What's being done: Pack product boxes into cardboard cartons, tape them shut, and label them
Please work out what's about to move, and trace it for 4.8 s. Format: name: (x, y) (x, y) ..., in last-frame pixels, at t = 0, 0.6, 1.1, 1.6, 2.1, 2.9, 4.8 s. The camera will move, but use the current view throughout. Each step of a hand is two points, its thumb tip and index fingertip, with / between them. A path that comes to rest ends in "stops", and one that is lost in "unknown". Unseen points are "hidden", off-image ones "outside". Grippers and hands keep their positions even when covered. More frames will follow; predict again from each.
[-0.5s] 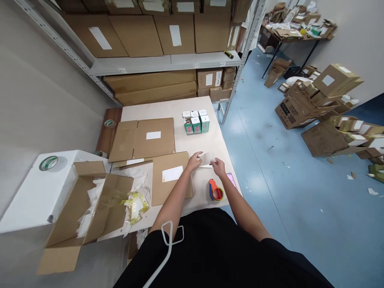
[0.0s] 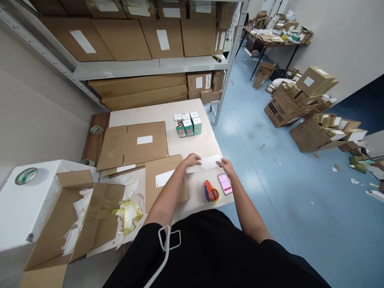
white shipping label: (211, 162) (216, 157) (203, 156) (162, 166) (147, 175) (118, 207) outside
left hand: (202, 165)/(201, 162) (201, 160)/(199, 160) (193, 154)/(195, 153) (166, 172)/(167, 170) (151, 183)/(154, 178) (109, 215)/(127, 207) outside

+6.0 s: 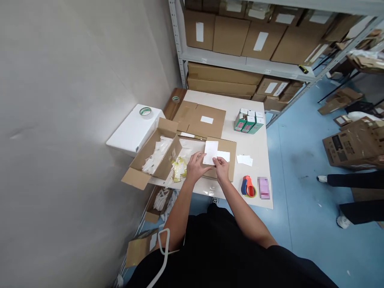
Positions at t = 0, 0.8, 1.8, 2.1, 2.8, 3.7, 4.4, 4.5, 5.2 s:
taped brown cardboard carton: (219, 158) (219, 158) (217, 156) (216, 157) (211, 153) (224, 146) outside outside outside
left hand: (213, 167)/(207, 156) (212, 160)/(210, 159) (215, 158)/(216, 150) (214, 160)/(214, 151) (203, 161)/(201, 152) (224, 169)/(219, 152) (176, 269)/(142, 283) outside outside
right hand: (214, 157)/(214, 159) (219, 159)/(222, 156) (228, 171)/(233, 169) (226, 174)/(230, 171) (211, 176)/(218, 163) (226, 167)/(225, 152) (180, 257)/(152, 275) outside outside

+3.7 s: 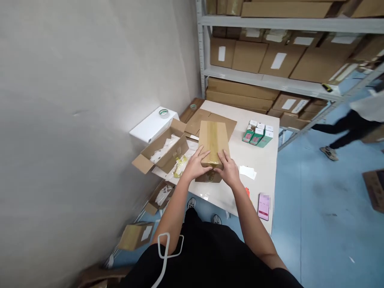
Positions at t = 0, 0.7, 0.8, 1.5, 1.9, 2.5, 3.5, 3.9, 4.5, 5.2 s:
taped brown cardboard carton: (214, 146) (64, 230) outside outside outside outside hidden hidden hidden hidden
orange and blue tape dispenser: (247, 192) (247, 192) (247, 192) (247, 192) (247, 192) (247, 192) (247, 192) (247, 192) (244, 197) (232, 174)
left hand: (211, 168)/(210, 151) (137, 229)/(107, 222) (108, 264)/(65, 265) outside outside outside unknown
right hand: (216, 168)/(217, 152) (143, 221)/(113, 215) (117, 251)/(71, 256) outside outside outside (205, 178)/(203, 165) (234, 176)/(237, 166) (237, 194)/(240, 198) (227, 178)/(233, 175)

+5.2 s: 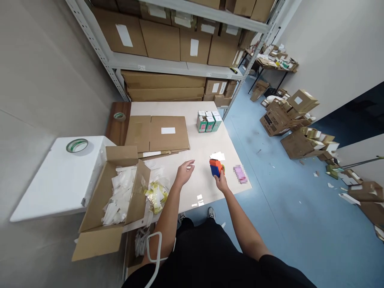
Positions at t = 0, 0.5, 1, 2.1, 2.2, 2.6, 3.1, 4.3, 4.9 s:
orange and blue tape dispenser: (216, 168) (193, 167) (178, 166) (67, 195) (66, 197) (59, 191) stops
left hand: (194, 165)/(195, 161) (185, 163)/(187, 164) (153, 157)/(159, 158) outside outside (75, 205)/(55, 196) (182, 151)/(181, 141) (202, 128)/(201, 119) (199, 130)/(201, 124)
right hand: (215, 175)/(216, 168) (193, 175)/(195, 169) (179, 175)/(179, 167) (71, 199)/(69, 192) (68, 203)/(63, 195) (118, 181)/(112, 173) (197, 156)/(196, 150) (207, 127)/(206, 121) (202, 131)/(200, 125)

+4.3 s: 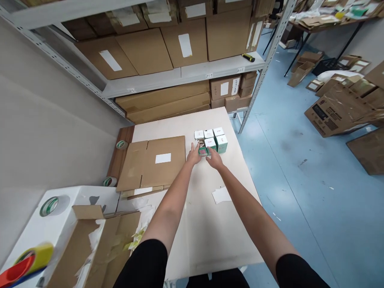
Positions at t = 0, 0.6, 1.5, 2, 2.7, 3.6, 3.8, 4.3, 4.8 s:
green and white product box: (202, 149) (199, 154) (174, 211) (178, 235) (180, 235) (180, 240) (177, 239) outside outside
pale blue tumbler: hidden hidden hidden hidden (183, 225) (169, 242) (151, 254) (127, 281) (129, 266)
left hand: (201, 158)/(200, 145) (197, 161)/(200, 152) (175, 213)/(176, 202) (180, 240)/(180, 221) (180, 235)/(181, 214) (185, 239)/(182, 218) (185, 244)/(181, 218) (125, 279)/(112, 236) (107, 280)/(107, 217)
right hand: (207, 157)/(207, 146) (202, 160)/(201, 151) (186, 211)/(182, 197) (187, 244)/(186, 223) (184, 235)/(186, 225) (167, 241)/(172, 224) (143, 255)/(151, 220) outside/(124, 225) outside/(146, 230)

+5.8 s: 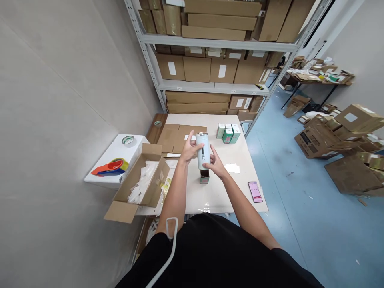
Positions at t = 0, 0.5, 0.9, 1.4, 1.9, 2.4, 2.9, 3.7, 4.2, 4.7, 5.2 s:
orange and blue tape dispenser: (111, 168) (111, 168) (111, 168) (111, 168) (111, 168) (111, 168) (111, 168) (112, 172) (131, 163) (211, 169) (234, 188)
green and white product box: (205, 177) (205, 177) (205, 177) (204, 179) (204, 177) (199, 175) (192, 167) stops
pale blue tumbler: (203, 150) (204, 153) (207, 156) (203, 167) (205, 175) hidden hidden hidden hidden hidden hidden
left hand: (205, 144)/(193, 130) (207, 147)/(196, 131) (211, 155)/(205, 141) (206, 168)/(202, 157) (204, 179)/(203, 171) (196, 174)/(196, 170) (189, 166)/(190, 163) (101, 185)/(101, 181) (107, 182)/(105, 179) (181, 155)/(179, 151) unknown
right hand: (201, 164)/(211, 144) (202, 164)/(214, 144) (203, 165)/(213, 149) (205, 182)/(212, 169) (206, 184)/(207, 172) (200, 182)/(200, 170) (194, 174)/(196, 163) (116, 176)/(114, 169) (137, 168)/(135, 166) (213, 176)/(212, 175) (235, 193)/(233, 188)

